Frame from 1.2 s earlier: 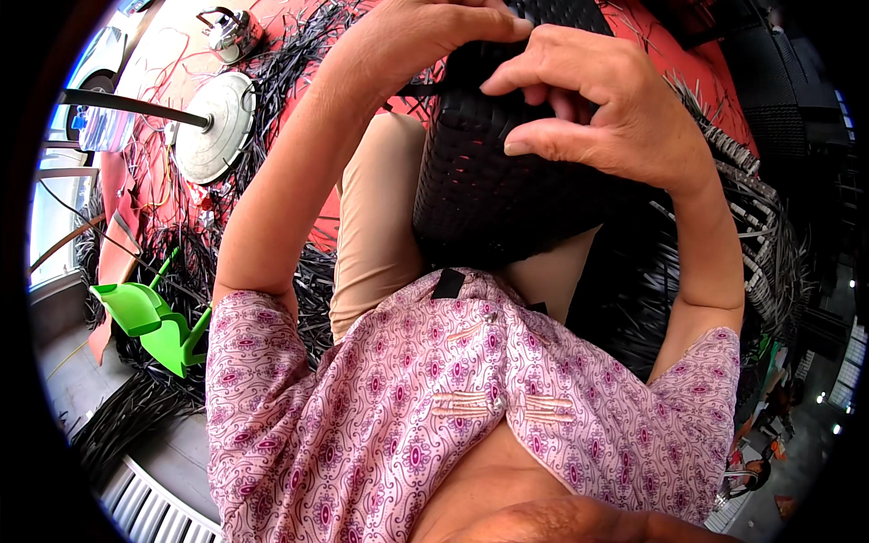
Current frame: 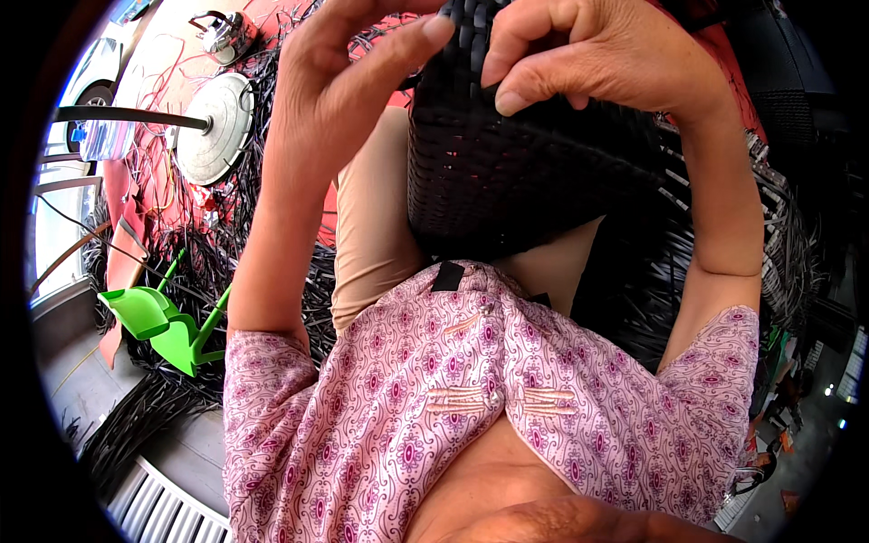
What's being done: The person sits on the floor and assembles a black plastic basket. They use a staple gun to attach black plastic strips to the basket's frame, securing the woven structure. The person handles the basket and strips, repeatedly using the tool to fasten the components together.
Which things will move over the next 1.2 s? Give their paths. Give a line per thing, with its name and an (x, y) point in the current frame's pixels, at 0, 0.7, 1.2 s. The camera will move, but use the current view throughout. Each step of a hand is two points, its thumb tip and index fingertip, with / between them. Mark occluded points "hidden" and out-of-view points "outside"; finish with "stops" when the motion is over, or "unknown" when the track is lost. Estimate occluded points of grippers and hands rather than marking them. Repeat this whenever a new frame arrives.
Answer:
black woven plastic basket: (509, 156) (557, 163) (536, 132)
left hand: (442, 34)/(443, 11) (464, 122)/(430, 63) (423, 87)/(382, 33)
right hand: (517, 106)/(506, 90) (530, 108)/(495, 54) (731, 367)/(739, 362)

